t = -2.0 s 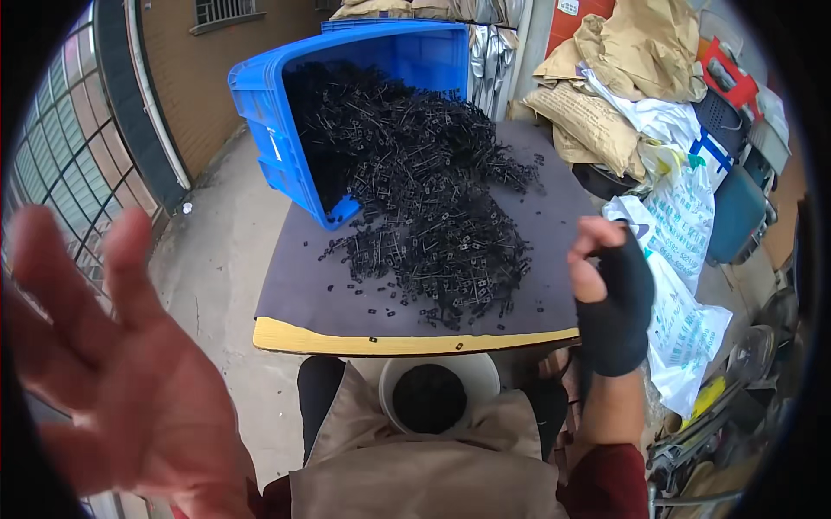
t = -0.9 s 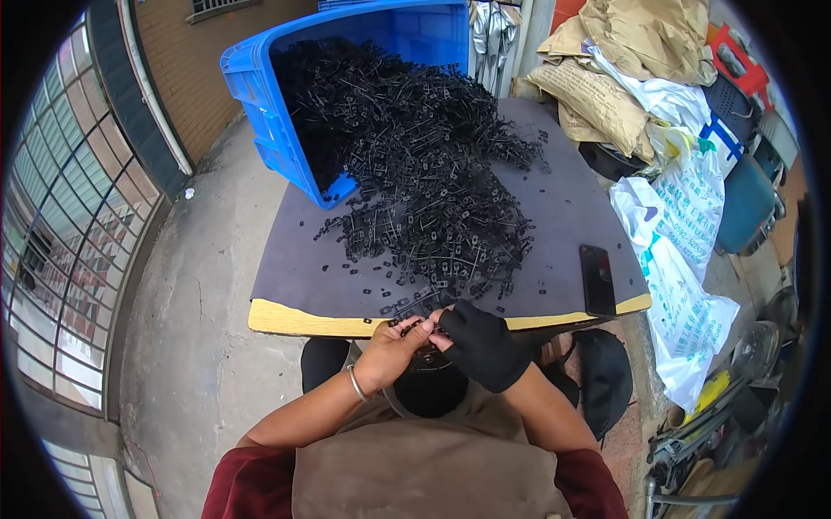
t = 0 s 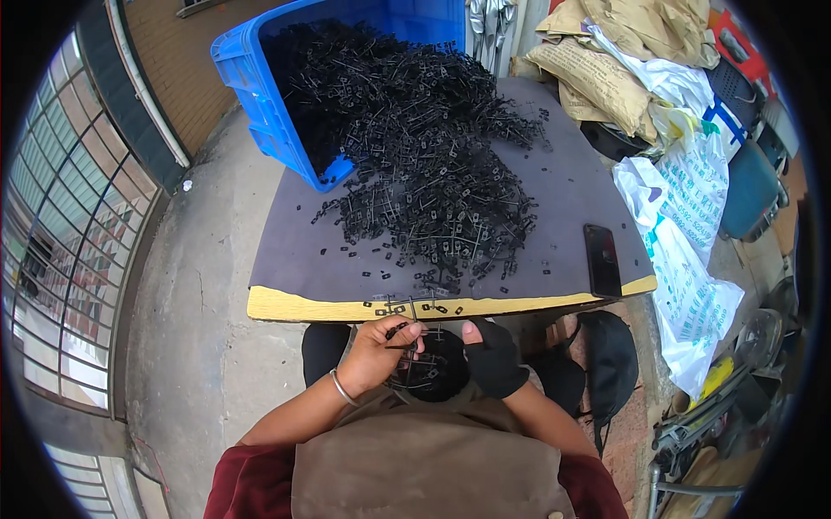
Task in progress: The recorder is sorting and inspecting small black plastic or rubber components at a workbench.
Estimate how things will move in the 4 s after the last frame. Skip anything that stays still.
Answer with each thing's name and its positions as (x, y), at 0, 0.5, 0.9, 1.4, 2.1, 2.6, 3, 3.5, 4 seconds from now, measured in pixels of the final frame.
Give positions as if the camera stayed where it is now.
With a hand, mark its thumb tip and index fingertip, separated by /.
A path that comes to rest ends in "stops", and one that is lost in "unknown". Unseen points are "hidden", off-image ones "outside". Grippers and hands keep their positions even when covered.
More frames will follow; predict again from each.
black plastic sprue with small clips: (410, 335) (418, 337) (372, 335) (400, 336) (377, 328) (348, 309) (383, 312) (400, 324) (364, 286)
left hand: (414, 323)/(422, 331) (422, 343)/(421, 351) (371, 320)/(377, 332) (399, 330)/(406, 337) (376, 325)/(380, 329) (345, 293)/(355, 302) (372, 307)/(389, 295) (397, 349)/(395, 349) (368, 293)/(369, 295)
right hand: (464, 327)/(464, 334) (443, 331)/(443, 311) (481, 377)/(480, 367) (434, 306)/(421, 312) (449, 313)/(440, 312) (464, 344)/(463, 334) (402, 347)/(400, 333) (413, 361)/(423, 360) (424, 333)/(423, 312)

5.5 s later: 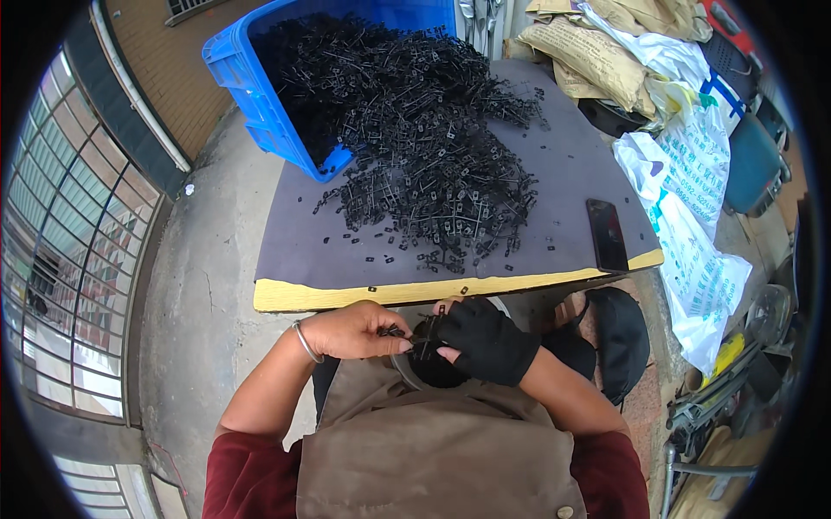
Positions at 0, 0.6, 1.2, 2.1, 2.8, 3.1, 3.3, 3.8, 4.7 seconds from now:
black plastic sprue with small clips: (413, 339) (393, 317) (384, 323) (398, 325) (392, 324) (386, 327) (398, 328) (392, 327) (370, 312)
left hand: (403, 350)/(406, 344) (407, 313)/(419, 322) (395, 312)/(408, 320) (422, 335)/(418, 344) (416, 325)/(417, 343) (411, 338)/(408, 348) (422, 341)/(424, 352) (418, 341)/(417, 351) (390, 309)/(397, 316)
right hand: (447, 342)/(447, 334) (444, 358)/(445, 351) (459, 382)/(468, 383) (433, 343)/(436, 334) (443, 343)/(436, 323) (461, 333)/(458, 319) (441, 345)/(437, 337) (450, 345)/(442, 333) (432, 327)/(425, 321)

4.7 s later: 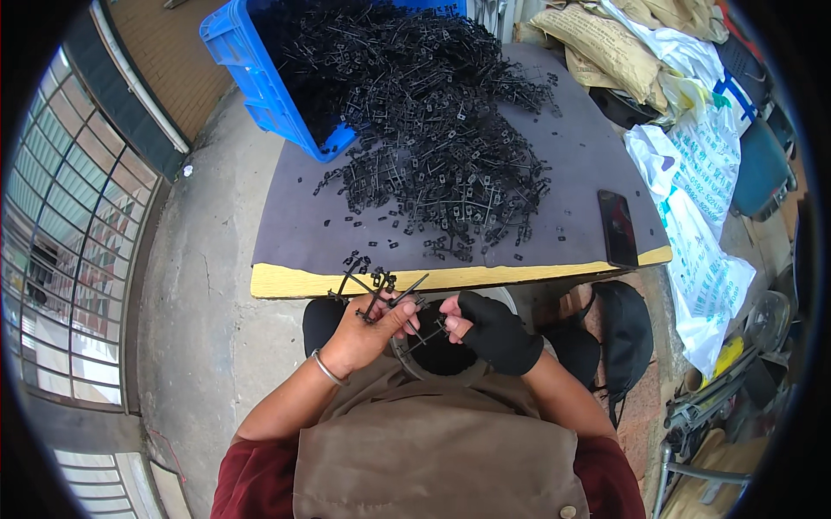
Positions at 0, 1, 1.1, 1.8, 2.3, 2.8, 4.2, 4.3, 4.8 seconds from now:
black plastic sprue with small clips: (387, 306) (417, 337) (417, 339) (424, 331) (348, 322) (393, 317) (292, 238) stops
black plastic sprue with small clips: hidden hidden hidden hidden hidden hidden (405, 255) (404, 259) (398, 280)
left hand: (409, 304)/(414, 311) (426, 317)/(427, 335) (426, 321)/(424, 339) (428, 328)/(421, 335) (367, 309)/(362, 317) (396, 310)/(399, 314) (409, 261)/(416, 256) (414, 266)/(420, 260) (403, 273)/(413, 273)
right hand: (449, 321)/(441, 315) (446, 338)/(449, 333) (448, 344)/(451, 339) (443, 316)/(443, 300) (507, 333)/(511, 335) (493, 298)/(488, 289) (468, 273)/(468, 253) (445, 285)/(442, 267) (447, 338)/(443, 325)

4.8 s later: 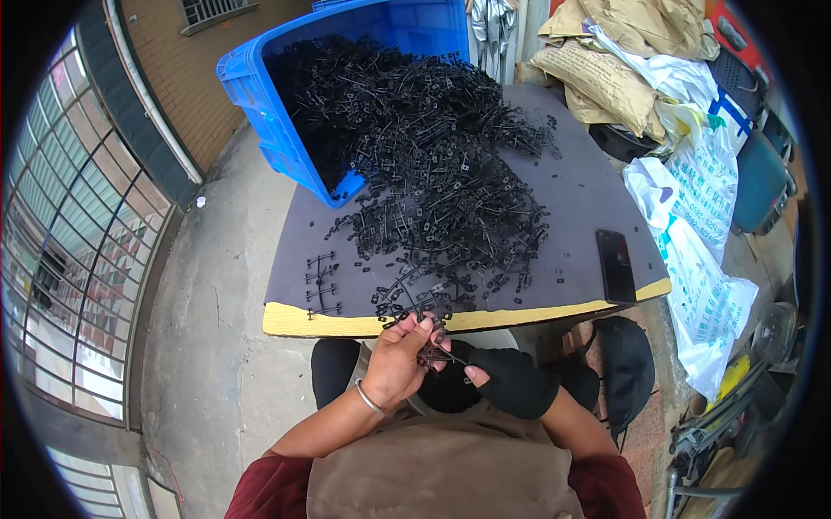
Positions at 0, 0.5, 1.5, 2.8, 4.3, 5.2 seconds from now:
black plastic sprue with small clips: (421, 324) (381, 286) (415, 317) (433, 335) (433, 333) (430, 341)
left hand: (426, 318)/(435, 318) (387, 287)/(393, 290) (426, 325)/(433, 325) (443, 352)/(444, 351) (430, 332)/(440, 351) (429, 349)/(430, 347)
right hand: (465, 377)/(460, 365) (469, 369)/(470, 357) (487, 329)/(477, 343) (446, 367)/(445, 348) (445, 347)/(440, 333) (457, 346)/(460, 336)

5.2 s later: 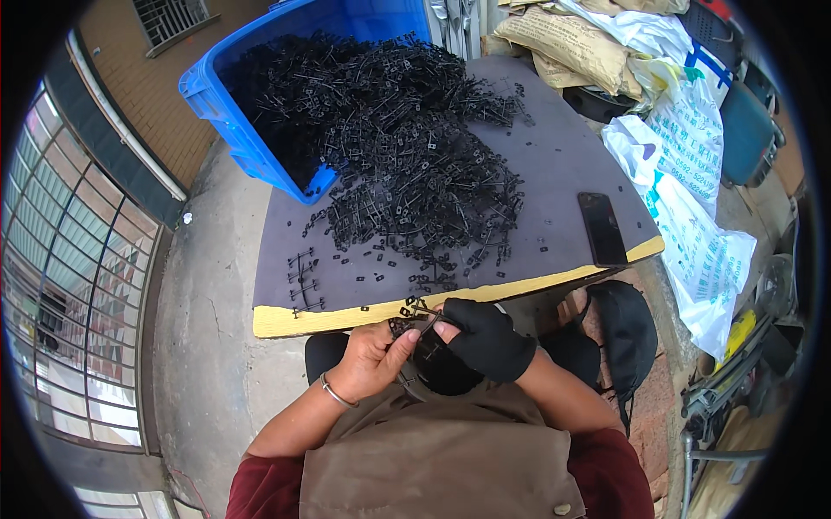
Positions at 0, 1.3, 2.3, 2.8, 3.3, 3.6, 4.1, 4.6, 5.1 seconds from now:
black plastic sprue with small clips: (415, 324) (448, 312) (401, 291) (349, 288) (391, 299) (405, 312) (418, 337) (387, 316) (402, 361)
left hand: (415, 333)/(416, 330) (382, 311)/(381, 293) (403, 302)/(402, 293) (369, 301)/(369, 298) (391, 313)/(393, 313) (406, 335)/(408, 323) (424, 340)/(439, 339) (388, 308)/(408, 316) (402, 348)/(411, 361)
right hand: (444, 326)/(445, 316) (457, 344)/(461, 338) (455, 330)/(454, 302) (475, 328)/(480, 323) (454, 327)/(458, 329) (443, 319)/(440, 297) (436, 351)/(425, 349) (476, 333)/(473, 316) (452, 354)/(453, 347)

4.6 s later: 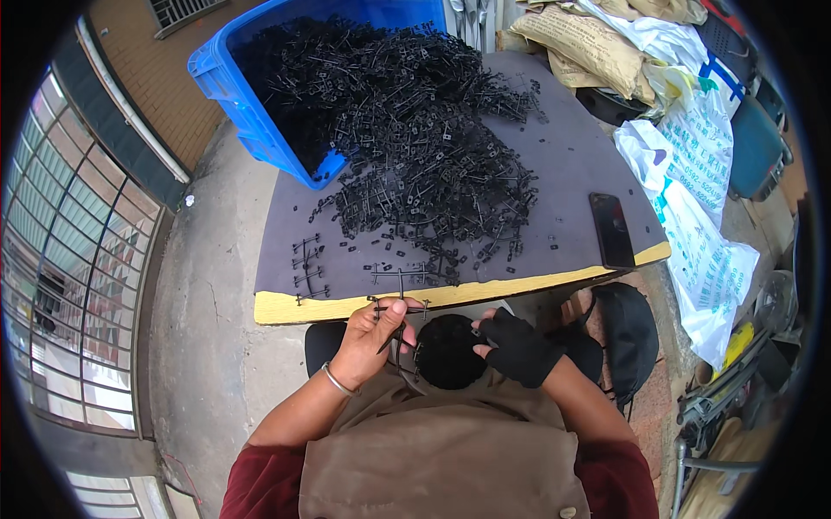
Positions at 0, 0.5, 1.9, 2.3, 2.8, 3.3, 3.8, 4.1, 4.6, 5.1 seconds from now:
black plastic sprue with small clips: (400, 309) (413, 355) (311, 260) stops
black plastic sprue with small clips: hidden hidden (446, 283) (435, 321) (415, 371) (415, 310) (431, 350) (433, 362) (412, 305) (435, 321)
left hand: (398, 301)/(418, 310) (411, 341)/(419, 356) (433, 289)/(443, 245) (388, 260)/(441, 280) (420, 370)/(412, 373) (417, 303)/(427, 311) (437, 350)/(435, 354) (425, 354)/(425, 360) (405, 297)/(418, 294) (437, 352)/(441, 339)
right hand: (485, 329)/(482, 311) (461, 350)/(462, 342) (463, 277)/(457, 294) (482, 289)/(479, 312) (484, 365)/(494, 363) (455, 328)/(454, 307) (462, 357)/(467, 354) (488, 386)/(492, 378) (448, 330)/(442, 309) (448, 344)/(450, 331)

